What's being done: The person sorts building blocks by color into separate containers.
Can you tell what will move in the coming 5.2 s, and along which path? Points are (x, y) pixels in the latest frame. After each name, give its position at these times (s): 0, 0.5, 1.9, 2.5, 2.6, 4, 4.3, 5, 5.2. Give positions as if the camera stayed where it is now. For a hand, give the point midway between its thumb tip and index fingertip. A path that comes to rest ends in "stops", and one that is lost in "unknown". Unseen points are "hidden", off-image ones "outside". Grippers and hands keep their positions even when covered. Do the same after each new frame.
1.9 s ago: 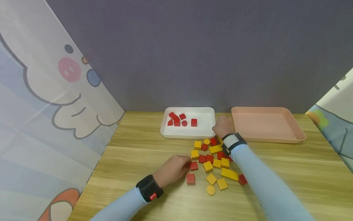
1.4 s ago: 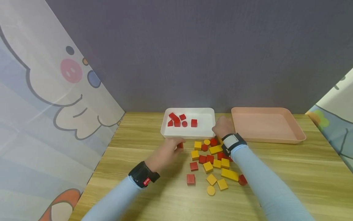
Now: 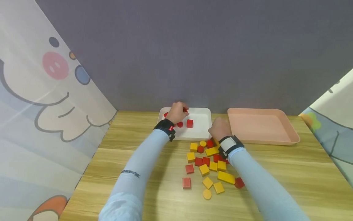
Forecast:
red square block: (187, 183) (187, 183) (187, 183) (187, 183) (187, 183) hidden hidden (174, 119) (176, 111)
left hand: (189, 112) (191, 114) (192, 115) (199, 159) (199, 166) (189, 190) (185, 184) (174, 122) (177, 113)

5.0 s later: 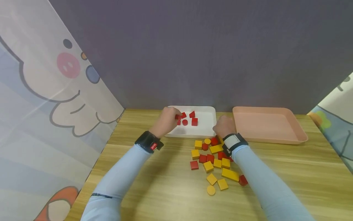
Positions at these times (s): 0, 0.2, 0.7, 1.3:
red square block: (178, 117) (181, 109) (187, 113) (189, 115)
left hand: (178, 120) (181, 110) (188, 115) (190, 116)

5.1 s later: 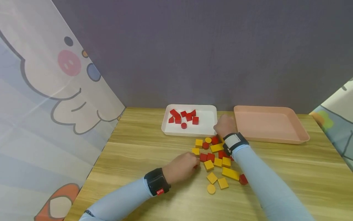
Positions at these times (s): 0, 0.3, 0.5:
red square block: (196, 166) (195, 151) (193, 135)
left hand: (199, 172) (199, 156) (198, 140)

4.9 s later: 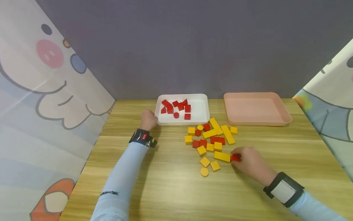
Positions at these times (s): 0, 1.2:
red cylinder block: (236, 158) (201, 102)
right hand: (233, 162) (201, 103)

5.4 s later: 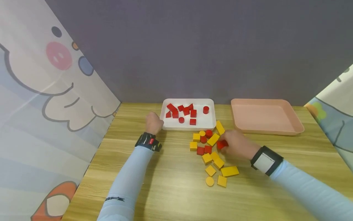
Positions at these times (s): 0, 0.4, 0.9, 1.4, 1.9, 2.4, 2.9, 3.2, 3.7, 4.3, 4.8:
long red rectangular block: (222, 145) (212, 113) (202, 110) (200, 114) (201, 114) (202, 115) stops
right hand: (221, 148) (210, 117) (202, 113) (201, 116) (202, 115) (204, 116) (211, 133) (212, 139) (209, 139) (208, 139) (208, 134)

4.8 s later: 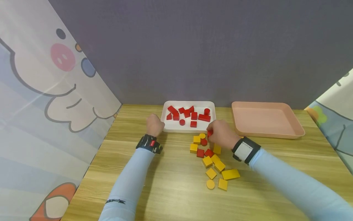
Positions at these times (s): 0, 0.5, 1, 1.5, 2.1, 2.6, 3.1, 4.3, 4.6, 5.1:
red cylinder block: (210, 133) (199, 112) (192, 110) (187, 114) (187, 117) (185, 121) stops
red cube block: (209, 153) (209, 153) (209, 153) (209, 153) (209, 153) (209, 153) (209, 153) (210, 150) (210, 151) (212, 146)
right hand: (209, 136) (197, 115) (190, 112) (186, 114) (186, 116) (189, 117) (201, 135) (209, 157) (210, 158) (211, 152)

